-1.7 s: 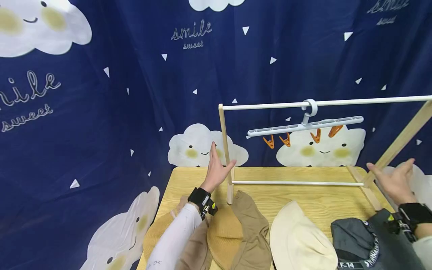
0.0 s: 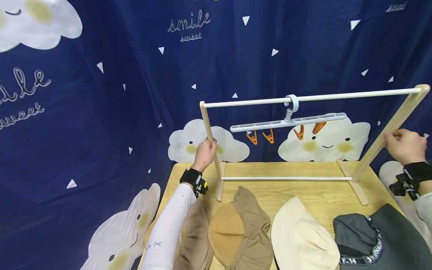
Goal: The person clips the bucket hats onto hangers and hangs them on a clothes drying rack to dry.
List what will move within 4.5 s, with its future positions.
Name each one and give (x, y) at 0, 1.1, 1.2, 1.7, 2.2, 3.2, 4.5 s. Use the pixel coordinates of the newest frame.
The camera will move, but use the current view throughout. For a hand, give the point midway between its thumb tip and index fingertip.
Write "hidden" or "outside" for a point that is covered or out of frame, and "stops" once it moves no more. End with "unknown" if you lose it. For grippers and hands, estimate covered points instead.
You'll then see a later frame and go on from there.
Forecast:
wooden drying rack with white rails: (311, 98) (286, 100) (286, 99) (279, 102) stops
pale blue hanger with orange clips: (288, 122) (265, 124) (266, 125) (262, 125) stops
left hand: (218, 142) (202, 143) (202, 143) (197, 144) (194, 144) (181, 172) (172, 217)
right hand: (391, 134) (366, 137) (365, 137) (358, 139) (356, 141) (303, 135) (289, 132)

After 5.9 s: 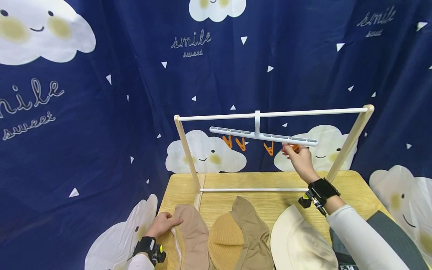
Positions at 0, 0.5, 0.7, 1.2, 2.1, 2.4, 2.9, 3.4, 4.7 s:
straw hat with pinkish-tan brim: (182, 241) (182, 242) (182, 241) (182, 238) (182, 231) (183, 222) (189, 207) (203, 198) (242, 186)
left hand: (178, 221) (177, 219) (176, 217) (175, 212) (175, 208) (177, 200) (185, 189) (200, 184) (237, 185)
right hand: (285, 145) (285, 145) (285, 145) (285, 146) (284, 149) (285, 149) (285, 148) (283, 149) (278, 152)

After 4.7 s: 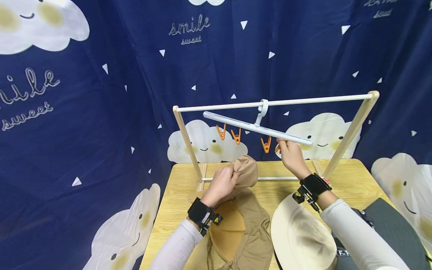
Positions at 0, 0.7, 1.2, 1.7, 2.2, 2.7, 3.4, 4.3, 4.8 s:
straw hat with pinkish-tan brim: (242, 175) (263, 172) (272, 171) (278, 168) (272, 184) (275, 187) (287, 190) (288, 185) (286, 185)
left hand: (238, 175) (257, 171) (263, 170) (271, 166) (275, 162) (281, 156) (282, 153) (287, 152) (286, 154)
right hand: (279, 142) (282, 143) (282, 143) (280, 145) (279, 143) (283, 134) (284, 139) (293, 138) (293, 144)

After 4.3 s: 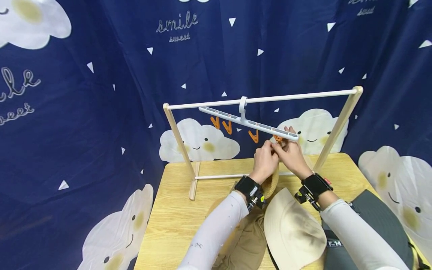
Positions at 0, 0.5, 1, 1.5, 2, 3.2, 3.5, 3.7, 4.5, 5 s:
straw hat with pinkish-tan brim: (271, 180) (270, 180) (243, 173) stops
straw hat with khaki brim: (244, 238) (244, 238) (244, 238) (244, 238) (244, 238) (225, 231) (226, 229) (225, 228) (199, 218) (204, 205)
left hand: (277, 149) (277, 150) (257, 155) (231, 176) (223, 199) (219, 202) (224, 205) (222, 205) (200, 191) (202, 181)
right hand: (282, 135) (282, 140) (280, 144) (267, 141) (260, 137) (248, 133) (246, 133) (246, 131) (250, 132) (251, 135)

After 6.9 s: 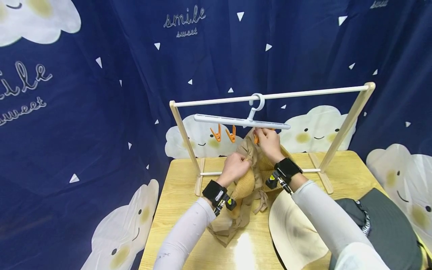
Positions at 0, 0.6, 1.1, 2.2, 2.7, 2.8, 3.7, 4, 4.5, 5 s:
straw hat with khaki brim: (244, 184) (252, 189) (255, 191) (261, 192) (262, 193) (262, 193) (264, 190) (263, 180) stops
left hand: (247, 165) (255, 153) (257, 150) (263, 152) (265, 153) (265, 154) (263, 157) (259, 157) (243, 153) (239, 139)
right hand: (258, 130) (258, 131) (259, 132) (259, 133) (260, 134) (258, 135) (261, 141) (265, 142) (289, 155) (313, 180)

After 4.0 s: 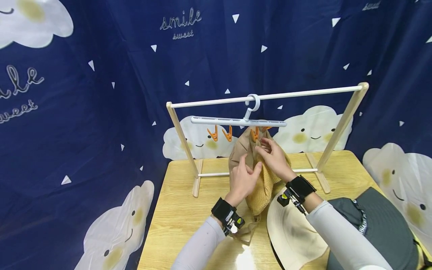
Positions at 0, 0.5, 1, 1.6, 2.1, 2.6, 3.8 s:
cream bucket hat: (296, 230) (296, 230) (296, 230) (296, 230) (294, 230) (297, 230) (308, 225)
left hand: (255, 158) (239, 153) (236, 139) (239, 131) (236, 130) (233, 129) (236, 132)
right hand: (262, 142) (285, 155) (309, 180) (296, 187) (294, 199) (300, 197) (317, 193)

